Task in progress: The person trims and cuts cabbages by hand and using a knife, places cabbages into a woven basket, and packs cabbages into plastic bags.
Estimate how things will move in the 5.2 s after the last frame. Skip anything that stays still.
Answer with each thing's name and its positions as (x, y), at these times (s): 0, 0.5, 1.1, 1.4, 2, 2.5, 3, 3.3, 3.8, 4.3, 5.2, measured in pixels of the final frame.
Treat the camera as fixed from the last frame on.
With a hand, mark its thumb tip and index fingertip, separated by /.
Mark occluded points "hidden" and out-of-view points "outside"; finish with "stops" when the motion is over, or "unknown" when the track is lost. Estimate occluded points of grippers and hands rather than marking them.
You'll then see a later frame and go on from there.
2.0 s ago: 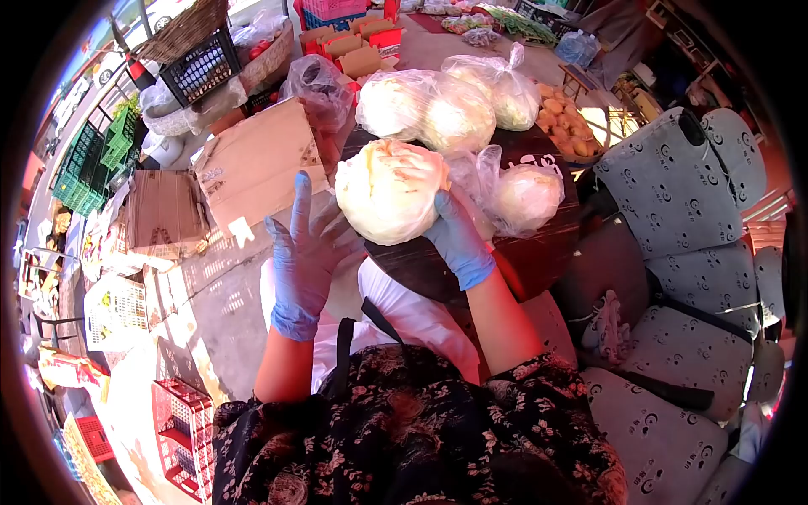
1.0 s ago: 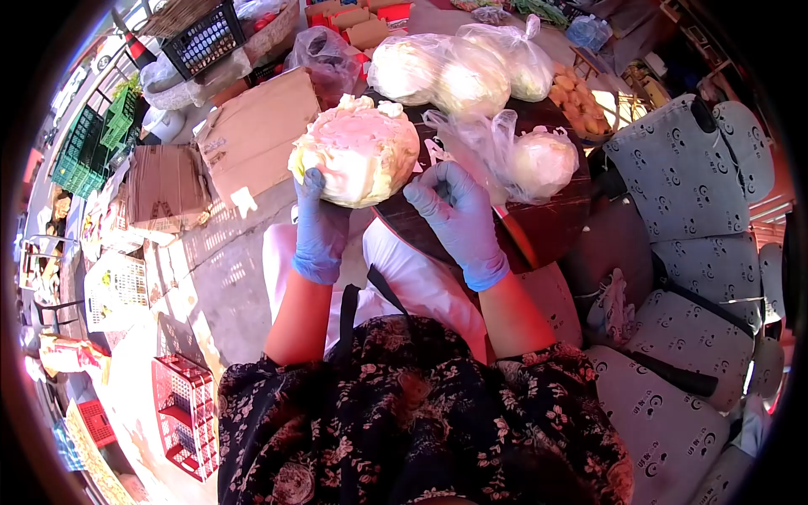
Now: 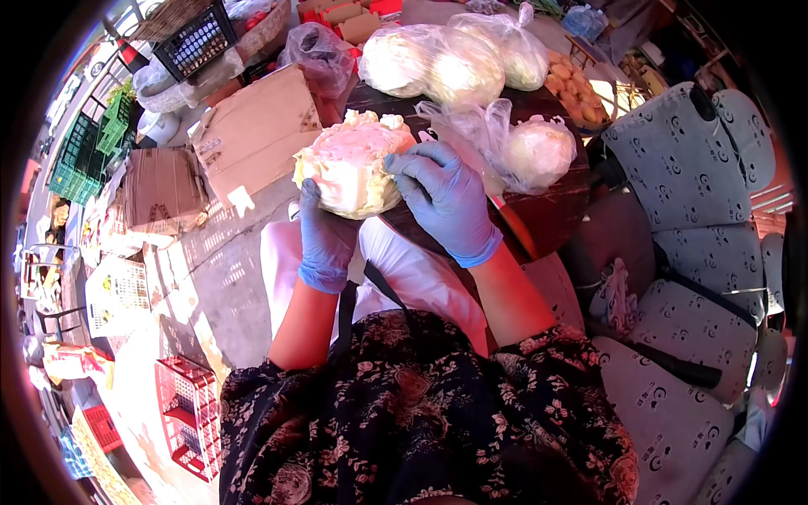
large cut cabbage half: (353, 165) (359, 166) (355, 170) (358, 172) (353, 172) (353, 173) (350, 175) (351, 177) (360, 177) (341, 167) (350, 182)
bunch of torn cabbage leaves: hidden hidden hidden hidden hidden hidden hidden hidden (472, 149) (404, 191) (436, 147)
left hand: (299, 179)/(334, 156) (300, 175)/(343, 150) (308, 183)/(333, 162) (309, 181)/(332, 161) (299, 180)/(333, 161) (300, 184)/(327, 161) (288, 182)/(330, 156) (297, 188)/(326, 167) (299, 181)/(336, 159) (307, 190)/(304, 164) (297, 183)/(346, 156)
right hand: (404, 180)/(392, 164) (422, 197)/(425, 193) (407, 184)/(400, 163) (410, 182)/(411, 171) (399, 181)/(405, 165) (408, 175)/(413, 164) (414, 164)/(412, 153) (405, 191)/(395, 169) (467, 150)/(456, 146) (367, 199)/(385, 175) (475, 137)/(444, 117)

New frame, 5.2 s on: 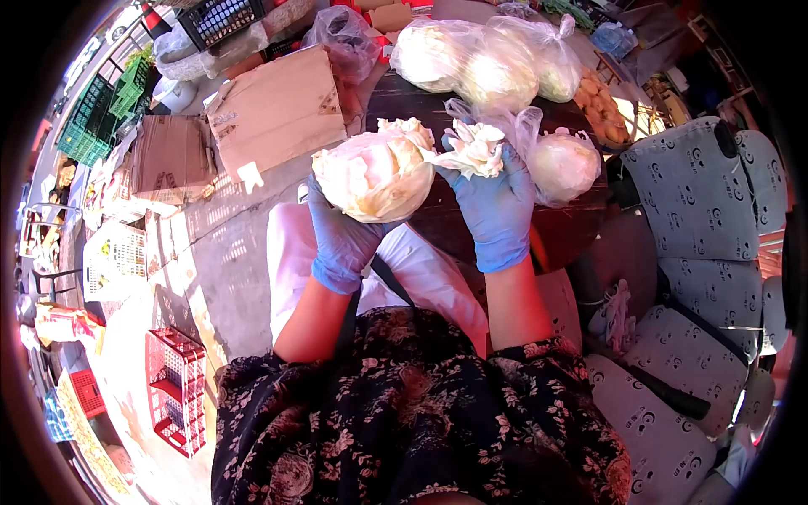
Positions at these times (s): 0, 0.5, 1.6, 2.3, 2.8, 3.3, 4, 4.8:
large cut cabbage half: (374, 173) (365, 163) (355, 160) (364, 170) (333, 167) (290, 168) (210, 91) (132, 44)
bunch of torn cabbage leaves: (471, 149) (540, 189) (406, 193) (456, 188) (406, 212) hidden hidden hidden
left hand: (318, 168)/(372, 145) (309, 164)/(359, 141) (298, 165)/(342, 144) (313, 165)/(366, 142) (317, 230)/(263, 153) (284, 230)/(227, 151) (171, 96)/(166, 89) (116, 40)/(120, 54)
right hand: (513, 145)/(482, 120) (538, 150)/(518, 149) (384, 192)/(403, 176) (474, 150)/(463, 159) (401, 172)/(399, 172) (356, 167)/(346, 159) (260, 80)/(257, 82) (159, 21)/(163, 16)

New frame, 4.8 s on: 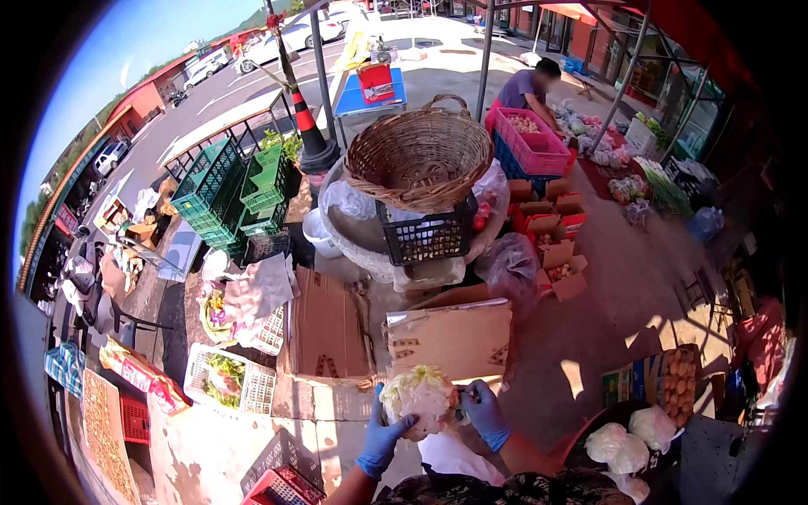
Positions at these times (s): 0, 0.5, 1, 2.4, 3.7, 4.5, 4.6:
large cut cabbage half: (418, 400) (360, 248) (397, 132) (398, 178) (398, 178) hidden hidden
bunch of torn cabbage leaves: hidden hidden hidden (454, 287) outside outside outside
left hand: (416, 419)/(389, 387) (354, 259)/(324, 238) (386, 126)/(390, 129) (373, 255)/(387, 255) (495, 381)/(511, 387) (621, 455)/(618, 456) (635, 454)/(631, 455)
right hand: (459, 395)/(468, 396) (397, 237)/(406, 239) (420, 139)/(424, 144) (462, 272)/(463, 279) outside/(546, 500) outside outside

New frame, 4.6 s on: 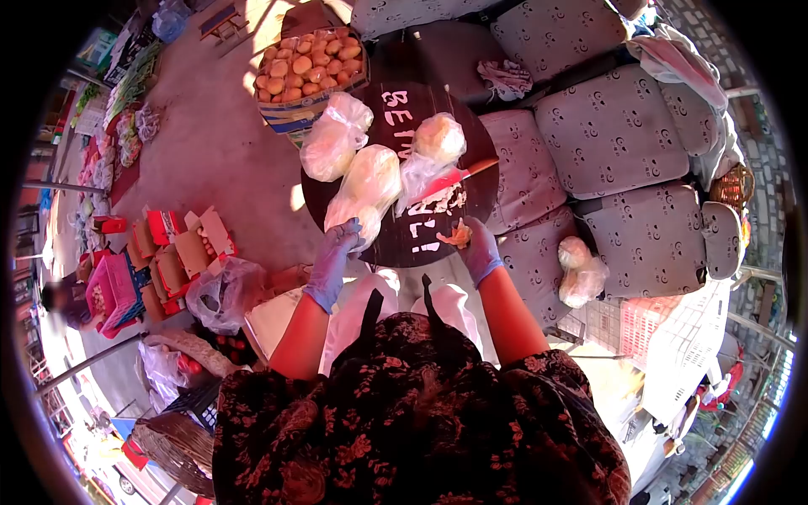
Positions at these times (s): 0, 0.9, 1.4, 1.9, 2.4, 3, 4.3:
small cabbage piece: (439, 138) (439, 137) (400, 113) (414, 127) (434, 140) (439, 233) (373, 365)
clear plastic bag: (428, 159) (430, 156) (401, 129) (412, 137) (422, 147) (382, 238) (316, 412)
bunch of torn cabbage leaves: (457, 235) (435, 186) (425, 163) (425, 163) hidden hidden hidden
left hand: (352, 232)/(356, 227) (421, 160)/(416, 153) (363, 189)/(341, 179) (403, 164)/(393, 145) (417, 167)/(384, 158) (313, 266)/(293, 262) (369, 392)/(350, 377)
right hand: (464, 217)/(461, 220) (438, 129)/(449, 123) (404, 129)/(413, 95) (420, 135)/(433, 114) (459, 120)/(434, 127) (464, 203)/(428, 210) (376, 382)/(347, 348)

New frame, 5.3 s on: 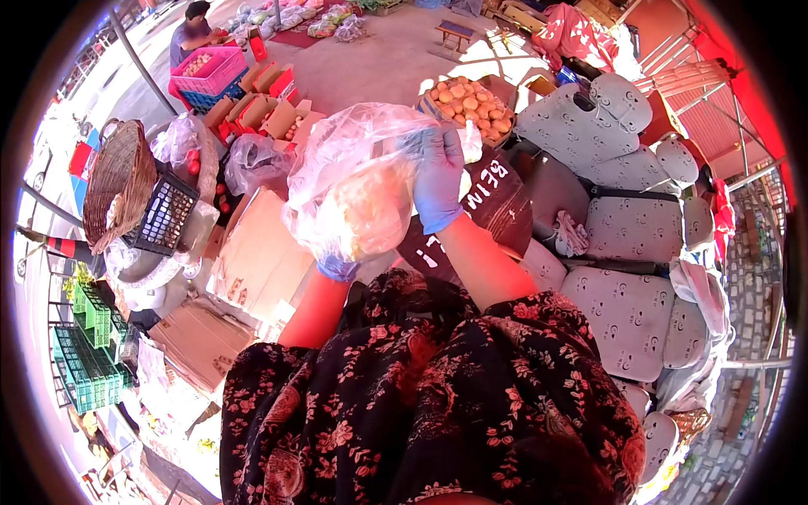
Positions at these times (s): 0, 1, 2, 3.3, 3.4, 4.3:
small cabbage piece: (362, 215) (367, 228) (331, 187) (221, 186) (203, 200) (399, 213)
clear plastic bag: (357, 177) (347, 187) (382, 226) (292, 197) (296, 160) (523, 202)
left hand: (350, 194)/(365, 180) (329, 219)/(349, 204) (296, 180)/(325, 159) (185, 208)/(213, 170) (173, 222)/(196, 182) (407, 224)/(424, 208)
right hand: (432, 126)/(421, 133) (400, 139)/(385, 121) (420, 197)/(423, 211) (340, 166)/(348, 157) (350, 149)/(360, 144) (533, 219)/(535, 222)

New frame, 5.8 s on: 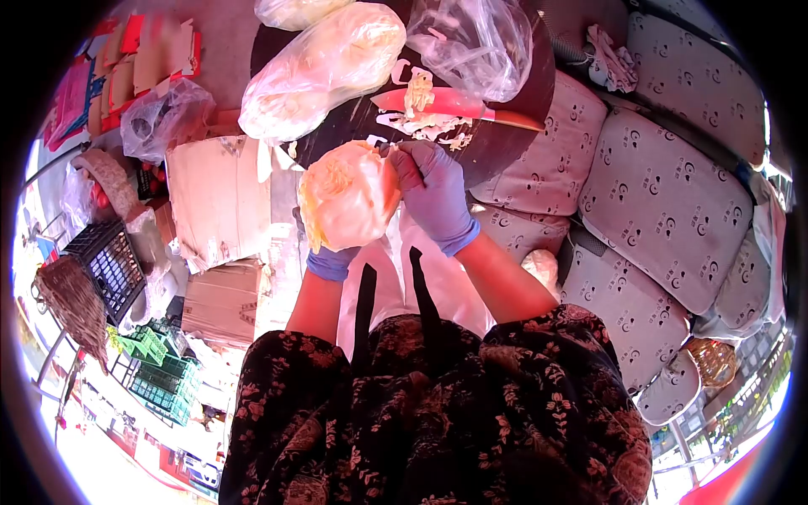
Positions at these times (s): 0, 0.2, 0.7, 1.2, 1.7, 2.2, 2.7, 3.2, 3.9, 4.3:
small cabbage piece: (348, 194) (345, 201) (341, 192) (345, 174) (353, 166) (360, 168) (405, 154) (406, 154) stops
red-handled knife: (458, 106) (458, 106) (458, 106) (458, 106) (458, 106) (463, 126) (439, 176) (445, 174) (428, 154) (433, 156)
torn cabbage leaf scrap: hidden (400, 171) (391, 92) (391, 92) (391, 92) (391, 92) hidden hidden hidden hidden
left hand: (348, 181)/(357, 156) (390, 191)/(383, 164) (299, 222)/(322, 172) (362, 203)/(307, 146) (376, 188)/(313, 143) (374, 177)/(320, 153) (429, 173)/(380, 141) (432, 166)/(391, 133) (428, 164)/(371, 136) (431, 167)/(371, 138)
right hand: (392, 154)/(393, 145) (406, 141)/(388, 152) (416, 131)/(427, 101) (381, 187)/(384, 155) (424, 153)/(428, 142) (490, 150)/(496, 137) (479, 199)/(490, 195) (484, 199)/(494, 197) (464, 175)/(472, 178) (466, 179)/(471, 180)

